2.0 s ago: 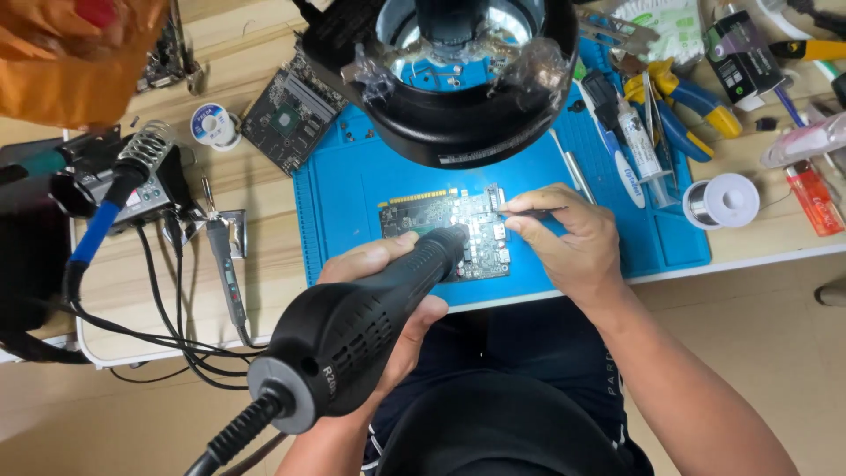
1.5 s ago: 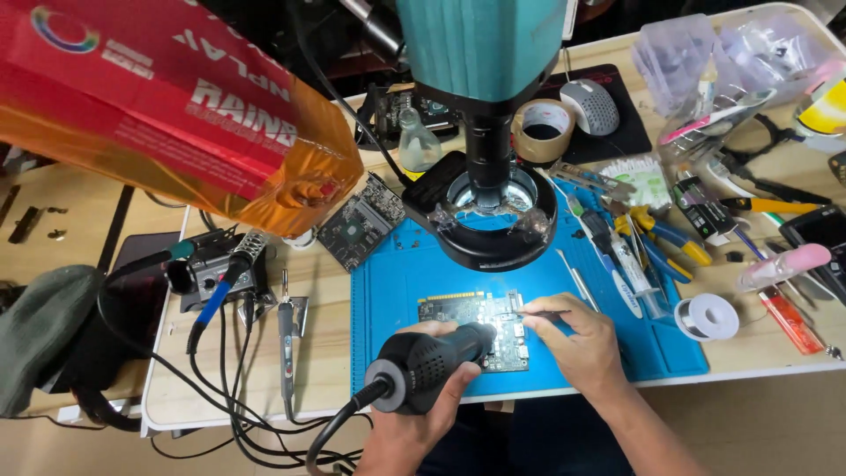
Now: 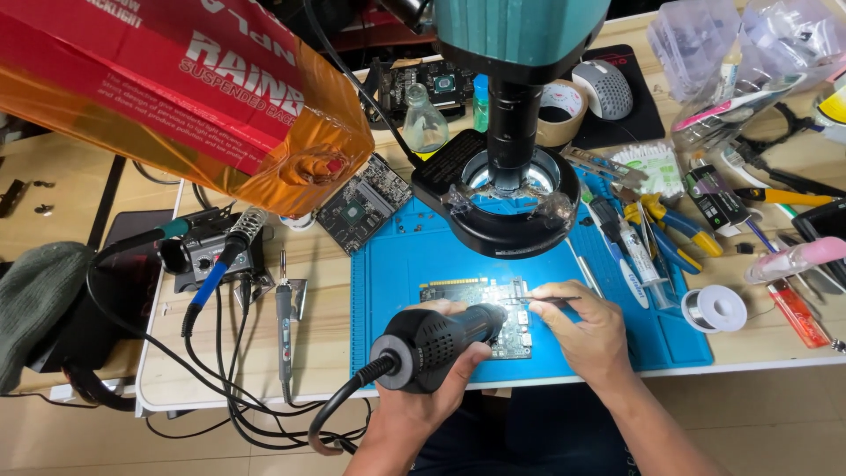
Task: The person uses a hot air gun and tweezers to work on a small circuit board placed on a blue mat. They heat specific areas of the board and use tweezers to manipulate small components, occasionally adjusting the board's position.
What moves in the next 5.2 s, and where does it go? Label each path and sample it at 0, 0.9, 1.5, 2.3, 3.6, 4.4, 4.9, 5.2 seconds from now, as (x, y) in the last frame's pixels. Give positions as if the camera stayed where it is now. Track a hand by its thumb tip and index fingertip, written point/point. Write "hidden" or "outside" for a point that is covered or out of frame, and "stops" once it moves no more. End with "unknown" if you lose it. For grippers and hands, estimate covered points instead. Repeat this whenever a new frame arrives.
black hot air gun: (436, 340) (420, 352) (430, 342) (422, 342) (425, 345) stops
black tweezers: (545, 300) (562, 281) (547, 291) (547, 288) (544, 290) (542, 294) stops
right hand: (534, 303)/(530, 297) (550, 284)/(549, 279) (536, 291)/(537, 288) (535, 293)/(534, 284) (533, 295)/(534, 289) (533, 300)/(532, 291) stops

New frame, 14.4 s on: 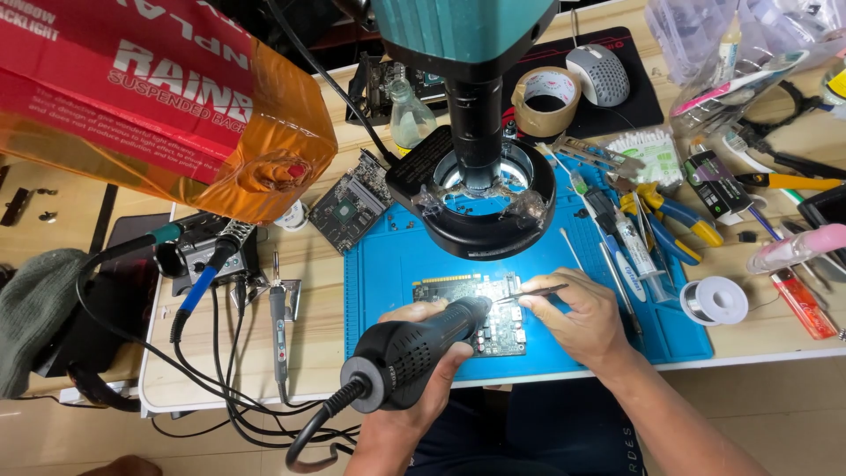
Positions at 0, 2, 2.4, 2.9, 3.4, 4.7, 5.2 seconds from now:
black hot air gun: (415, 346) (284, 394) (264, 405) (272, 402) (322, 401) outside outside
black tweezers: (531, 292) (570, 304) stops
dark rectangular metal bar: (600, 209) hidden hidden (628, 247) (568, 337) (561, 356) (561, 356)
left hand: (465, 352)/(429, 309) (224, 420)/(226, 406) (235, 451)/(214, 424) (237, 443)/(188, 432) (262, 455)/(257, 437) unknown
right hand: (523, 296)/(525, 289) (595, 223)/(608, 215) (602, 183)/(613, 189) (649, 231)/(654, 215) (556, 372)/(562, 367) outside outside

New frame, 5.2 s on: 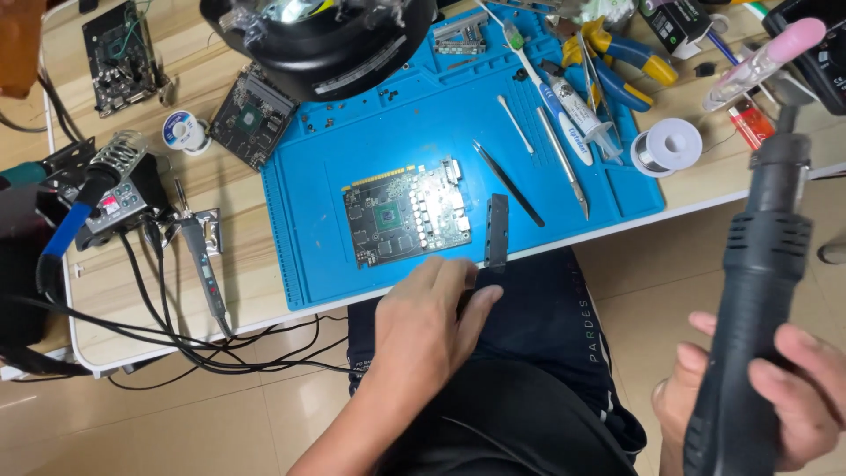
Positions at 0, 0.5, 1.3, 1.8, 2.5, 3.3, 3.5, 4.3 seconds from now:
black hot air gun: (753, 311) (690, 305) (672, 293) (646, 287) (616, 278) (622, 275) (621, 274) (631, 272)
dark rectangular metal bar: (497, 233) (504, 226) (385, 290) (303, 247) (364, 225) (425, 212) stops
left hand: (499, 295)/(476, 281) (505, 265)/(491, 235) (357, 290)/(371, 271) (320, 276)/(291, 210) (385, 266)/(354, 191) (433, 254)/(425, 181) (432, 255)/(425, 182) (434, 269)/(417, 173)
right hand: (692, 344)/(762, 367) (639, 334)/(696, 354) (626, 344)/(680, 345) unknown

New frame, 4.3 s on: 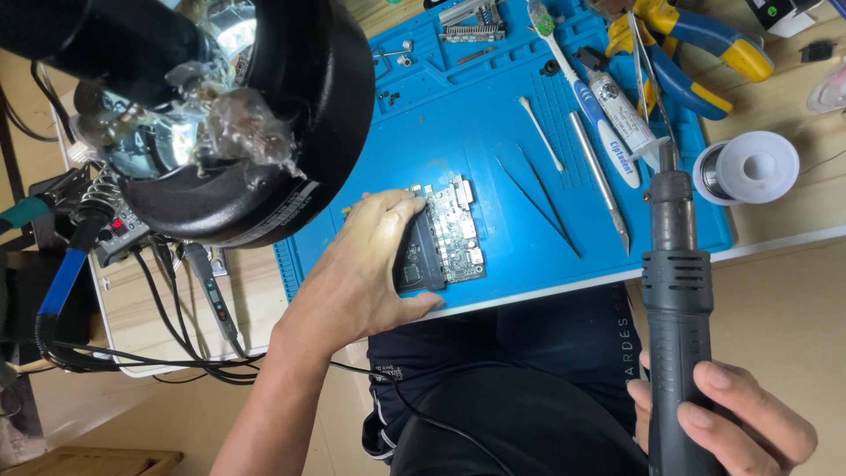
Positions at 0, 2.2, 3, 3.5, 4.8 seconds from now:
black hot air gun: (678, 331) (700, 275) (564, 282) (563, 238) (568, 243)
black tweezers: (542, 202) (322, 235) (362, 230) (354, 208) (373, 213)
left hand: (441, 311)/(421, 202) (330, 228)/(323, 215) (368, 233)/(358, 218) (357, 211)/(352, 197) (385, 217)/(373, 201)
right hand: (624, 396)/(685, 389) (737, 346)/(724, 248) (489, 301)/(553, 206) (485, 260)/(521, 183) (473, 265)/(493, 204)

